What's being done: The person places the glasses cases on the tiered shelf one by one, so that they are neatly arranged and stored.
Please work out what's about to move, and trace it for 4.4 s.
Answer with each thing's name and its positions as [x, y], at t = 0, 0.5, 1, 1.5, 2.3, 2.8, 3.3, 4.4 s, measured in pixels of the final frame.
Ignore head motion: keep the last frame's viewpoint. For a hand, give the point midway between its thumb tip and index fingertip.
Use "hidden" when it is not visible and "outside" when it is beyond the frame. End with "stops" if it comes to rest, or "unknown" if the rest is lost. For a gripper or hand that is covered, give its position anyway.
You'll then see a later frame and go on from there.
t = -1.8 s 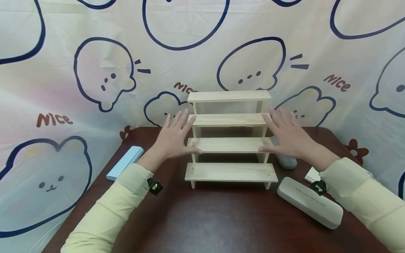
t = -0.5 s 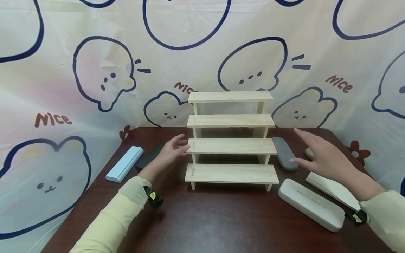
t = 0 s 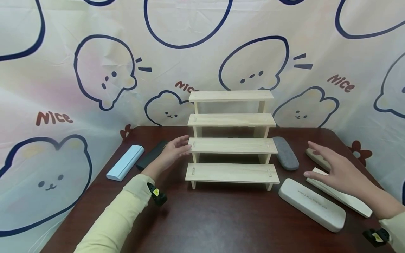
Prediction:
white rounded glasses case: [312, 204] [312, 204] [312, 204] [311, 203] [310, 204] [310, 203] [311, 199] [309, 165]
right hand: [302, 159] [308, 178] [306, 191] [310, 201] [307, 204] [307, 203] [309, 199] [310, 168]

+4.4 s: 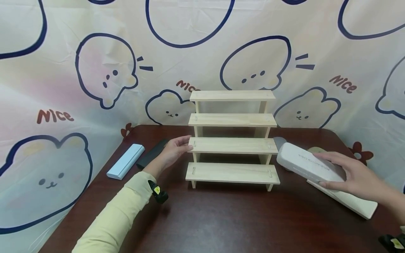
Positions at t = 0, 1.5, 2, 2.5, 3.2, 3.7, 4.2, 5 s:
white rounded glasses case: [309, 166] [275, 121] [260, 107] [245, 98] [224, 85] [214, 85] [211, 86] [211, 89]
right hand: [311, 169] [277, 122] [262, 107] [247, 98] [226, 84] [216, 85] [212, 86] [212, 87]

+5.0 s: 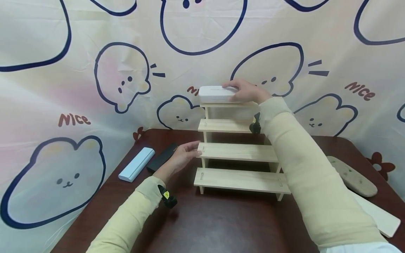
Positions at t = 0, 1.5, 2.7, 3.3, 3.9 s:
right hand: [222, 92] [223, 95] [232, 93] [249, 104] [279, 121]

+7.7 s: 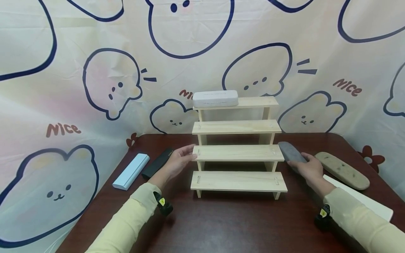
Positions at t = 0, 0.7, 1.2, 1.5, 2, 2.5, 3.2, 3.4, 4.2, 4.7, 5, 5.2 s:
gray oval glasses case: [294, 155] [300, 142] [305, 129] [306, 121] [303, 109] [292, 101] [278, 95] [275, 95] [265, 97] stops
right hand: [293, 157] [299, 142] [305, 130] [309, 124] [308, 110] [297, 100] [283, 93] [279, 93] [269, 94] [266, 94] stops

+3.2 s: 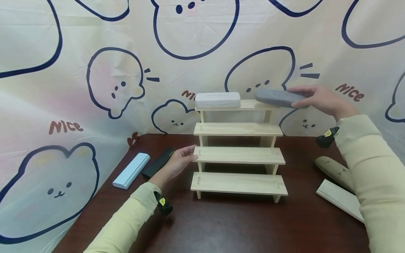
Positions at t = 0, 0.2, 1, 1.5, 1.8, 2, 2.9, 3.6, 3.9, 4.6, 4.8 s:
gray oval glasses case: [281, 98] [278, 98] [268, 99] stops
right hand: [285, 96] [282, 96] [272, 97] [268, 97] [269, 97] [268, 96] [271, 93] [286, 98] [294, 106] [306, 133] [311, 143]

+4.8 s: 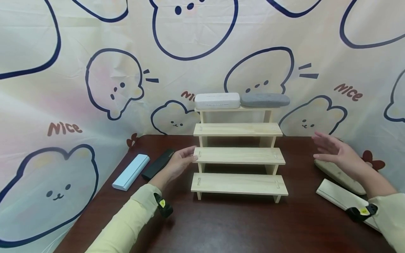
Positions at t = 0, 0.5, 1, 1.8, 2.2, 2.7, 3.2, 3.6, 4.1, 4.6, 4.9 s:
cream flat glasses case: [347, 201] [347, 201] [347, 201] [347, 201] [355, 204] [354, 204] [356, 206] [353, 204] [347, 192] [343, 178] [335, 172]
right hand: [310, 142] [326, 160] [335, 180] [349, 199] [349, 203] [349, 203] [348, 203] [345, 200] [341, 189] [337, 174] [332, 166]

